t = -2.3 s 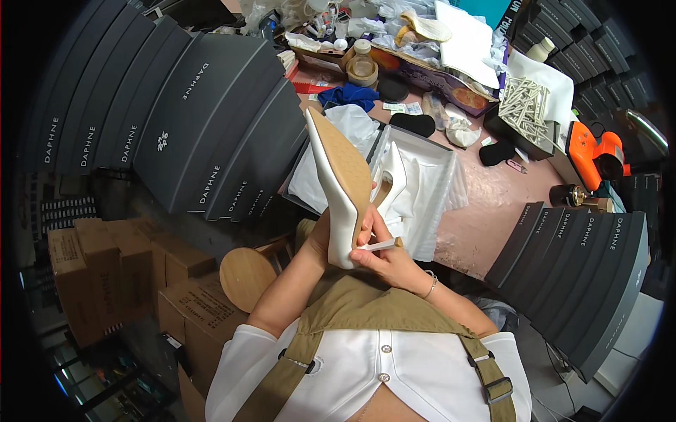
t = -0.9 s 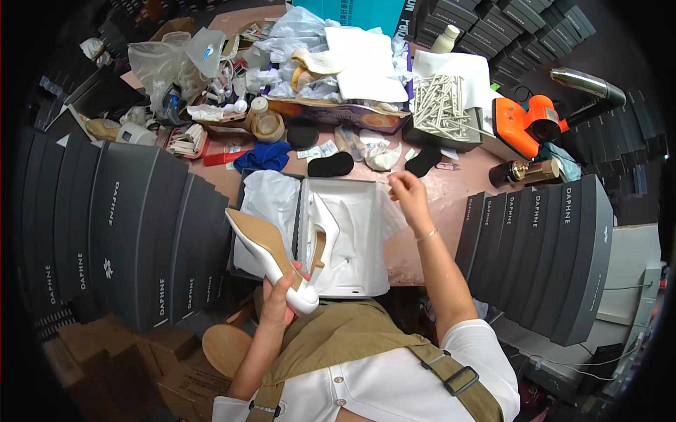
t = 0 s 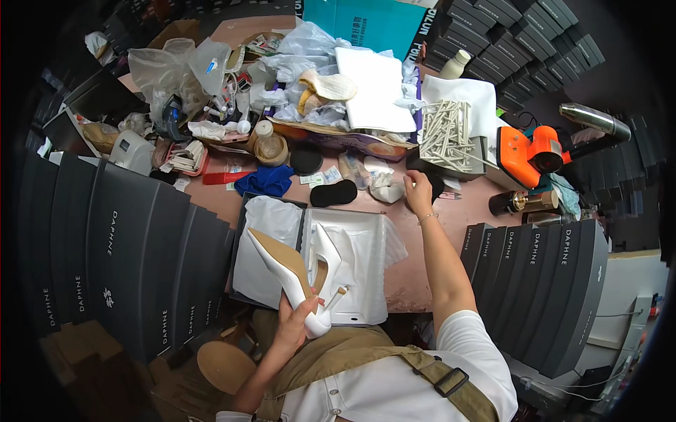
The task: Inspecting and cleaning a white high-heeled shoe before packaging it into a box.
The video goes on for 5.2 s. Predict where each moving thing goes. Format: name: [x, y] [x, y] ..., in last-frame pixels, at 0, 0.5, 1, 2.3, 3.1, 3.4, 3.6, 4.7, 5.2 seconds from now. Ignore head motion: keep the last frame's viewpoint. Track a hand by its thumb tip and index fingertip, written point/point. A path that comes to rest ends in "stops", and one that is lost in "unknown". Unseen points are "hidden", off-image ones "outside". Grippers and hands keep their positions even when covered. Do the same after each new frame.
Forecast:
white high-heeled shoe: [289, 272] [292, 281] [303, 298] [297, 322] stops
small white cleaning cloth: [387, 191] [384, 191] [388, 313] [357, 343] [348, 353] [349, 346] [351, 344] [350, 347] [349, 350]
left hand: [311, 299]/[308, 288] [314, 307]/[311, 296] [311, 300]/[317, 294] [315, 332]/[319, 323] [317, 335]/[313, 319] [324, 335]/[310, 314] stops
right hand: [405, 176]/[408, 174] [393, 177]/[395, 181] [394, 282]/[388, 280] [354, 363]/[345, 359] [350, 359]/[344, 355] [344, 363]/[338, 358] stops

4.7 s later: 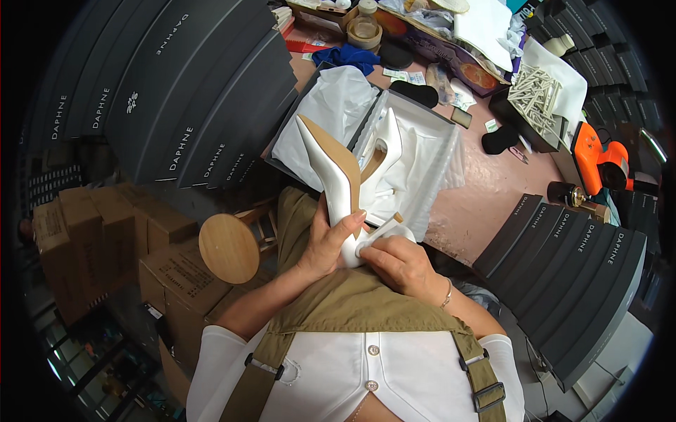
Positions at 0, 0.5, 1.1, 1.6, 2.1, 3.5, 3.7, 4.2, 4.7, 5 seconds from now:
white high-heeled shoe: [339, 186] [337, 188] [337, 188] [337, 188] [336, 187] [361, 158] [348, 176] [347, 191] stops
small white cleaning cloth: [390, 234] [388, 237] [387, 233] [387, 233] [386, 253] [365, 245] [377, 249] [388, 239] [391, 243] [392, 243]
left hand: [361, 215]/[350, 190] [359, 217]/[349, 191] [359, 217]/[349, 190] [359, 216]/[349, 190] [356, 214]/[351, 193] [370, 179]/[371, 157] [366, 191]/[364, 180] [369, 220]/[356, 190] stops
right hand: [373, 265]/[365, 254] [370, 266]/[363, 256] [370, 264]/[363, 253] [370, 264]/[365, 254] [388, 252]/[389, 245] [371, 252]/[370, 244] [381, 255]/[382, 248] [374, 263]/[371, 254] [379, 270]/[371, 261] [377, 270]/[370, 262]

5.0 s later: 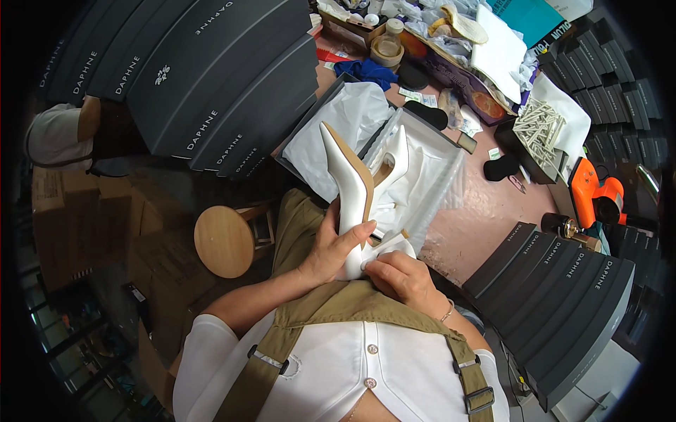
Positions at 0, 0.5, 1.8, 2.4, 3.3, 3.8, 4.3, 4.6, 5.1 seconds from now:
white high-heeled shoe: [353, 198] [352, 197] [361, 138] [350, 149] [353, 151] [355, 151] [369, 150] [363, 200] [379, 173]
small white cleaning cloth: [392, 249] [396, 248] [474, 164] stops
left hand: [371, 226]/[360, 200] [369, 224]/[361, 198] [379, 176]/[367, 142] [379, 194]/[363, 159] [381, 195]/[366, 159] [383, 194]/[367, 158] [382, 196]/[362, 143] [351, 176]/[368, 170] [383, 198]/[379, 157]
right hand: [374, 274]/[369, 265] [376, 277]/[372, 267] [381, 222]/[412, 171] [367, 229]/[378, 201] [371, 228]/[385, 208] [373, 229]/[387, 209] [417, 212]/[433, 166] [398, 202]/[391, 175] [373, 231]/[367, 196]

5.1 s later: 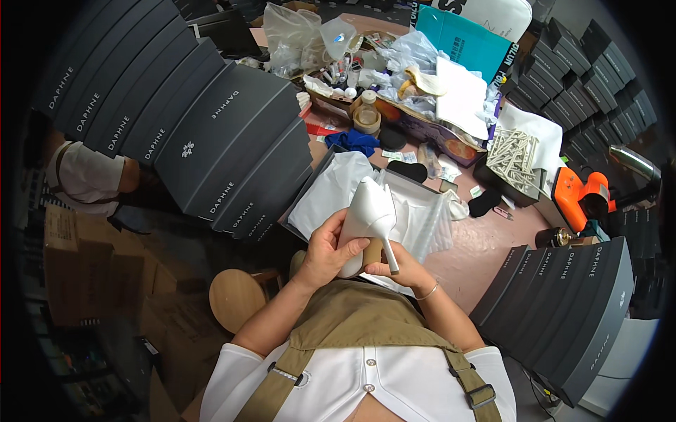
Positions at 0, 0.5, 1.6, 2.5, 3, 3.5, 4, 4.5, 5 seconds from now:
white high-heeled shoe: [364, 224] [367, 234] [329, 236] [397, 210] [485, 228] [387, 239] [347, 246] [343, 247] [329, 255]
left hand: [367, 242]/[362, 211] [365, 251]/[363, 220] [328, 252]/[332, 228] [325, 225]/[317, 204] [371, 272]/[372, 257] [335, 213]/[344, 208] [302, 253]/[308, 243] [299, 254]/[304, 243] [301, 245]/[303, 233]
right hand: [366, 271]/[359, 245] [377, 266]/[354, 251] [378, 238]/[367, 222] [415, 238]/[429, 221] [479, 251]/[494, 249] [419, 252]/[423, 231] [370, 249]/[371, 227] [367, 249]/[369, 226] [354, 264]/[361, 236]

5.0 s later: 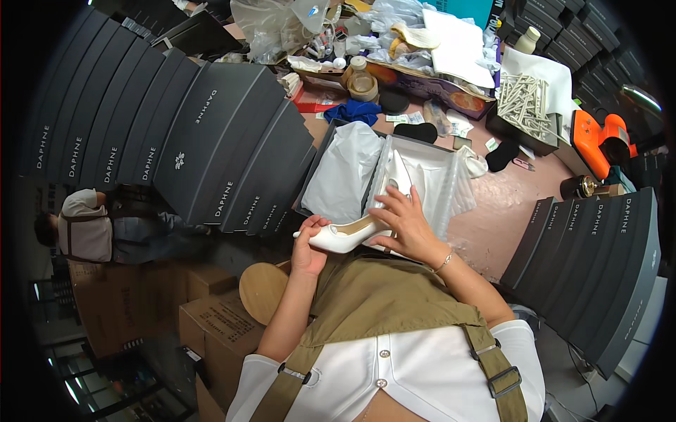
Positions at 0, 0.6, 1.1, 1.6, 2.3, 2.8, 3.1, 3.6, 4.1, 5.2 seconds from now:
white high-heeled shoe: [346, 235] [348, 236] [349, 234] [351, 234] [348, 232] [382, 240] [376, 226] [380, 226] [377, 223] [379, 230]
small white cleaning cloth: [472, 162] [472, 162] [472, 162] [472, 162] [472, 162] [472, 162] [472, 162] [465, 154] [474, 147] [400, 234]
left hand: [317, 229]/[317, 217] [326, 224]/[327, 209] [323, 218]/[325, 205] [329, 218]/[330, 206] [320, 214]/[314, 196] [373, 263]/[376, 250] [374, 243]/[375, 227] [375, 251]/[376, 236] [376, 250]/[374, 234] [377, 264]/[376, 241]
right hand: [373, 241]/[376, 211] [387, 227]/[387, 230] [383, 240]/[382, 230] [384, 239]/[384, 233] [385, 238]/[391, 231] [432, 196]/[431, 187] [492, 165]/[491, 165] [465, 150]/[476, 155] [490, 148]/[489, 153] [388, 264]/[379, 251]

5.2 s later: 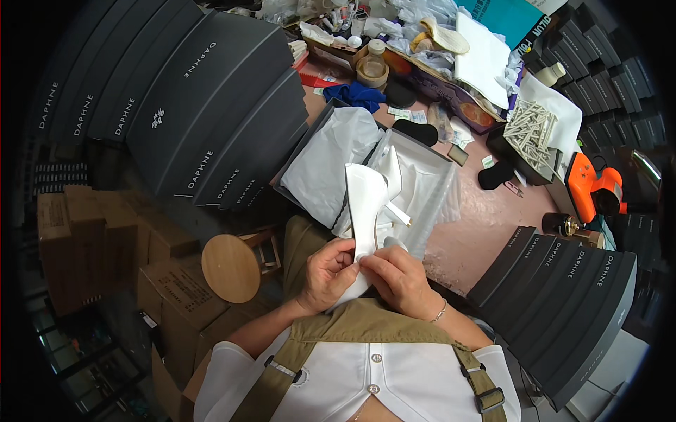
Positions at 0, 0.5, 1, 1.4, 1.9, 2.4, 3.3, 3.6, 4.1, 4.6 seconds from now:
white high-heeled shoe: [364, 230] [356, 228] [353, 222] [356, 226] [353, 225] [352, 230] [362, 248] [356, 237] [356, 234] [385, 188]
small white cleaning cloth: [393, 246] [356, 252] [351, 226] [371, 272] [375, 276] [378, 281] [354, 261] [446, 253] [469, 231] [469, 231]
left hand: [356, 266]/[358, 242] [350, 265]/[352, 244] [346, 265]/[351, 242] [343, 264]/[349, 242] [337, 265]/[347, 240] [323, 252]/[342, 233] [325, 271]/[352, 249] [337, 253]/[351, 232] [304, 180]/[319, 175] [293, 201]/[297, 198]
right hand: [369, 270]/[364, 256] [360, 263]/[356, 250] [358, 247]/[354, 234] [369, 249]/[367, 238] [358, 258]/[354, 247] [385, 289]/[380, 282] [370, 281]/[364, 272] [468, 224]/[471, 219] [425, 209]/[406, 193] [442, 216]/[430, 203]

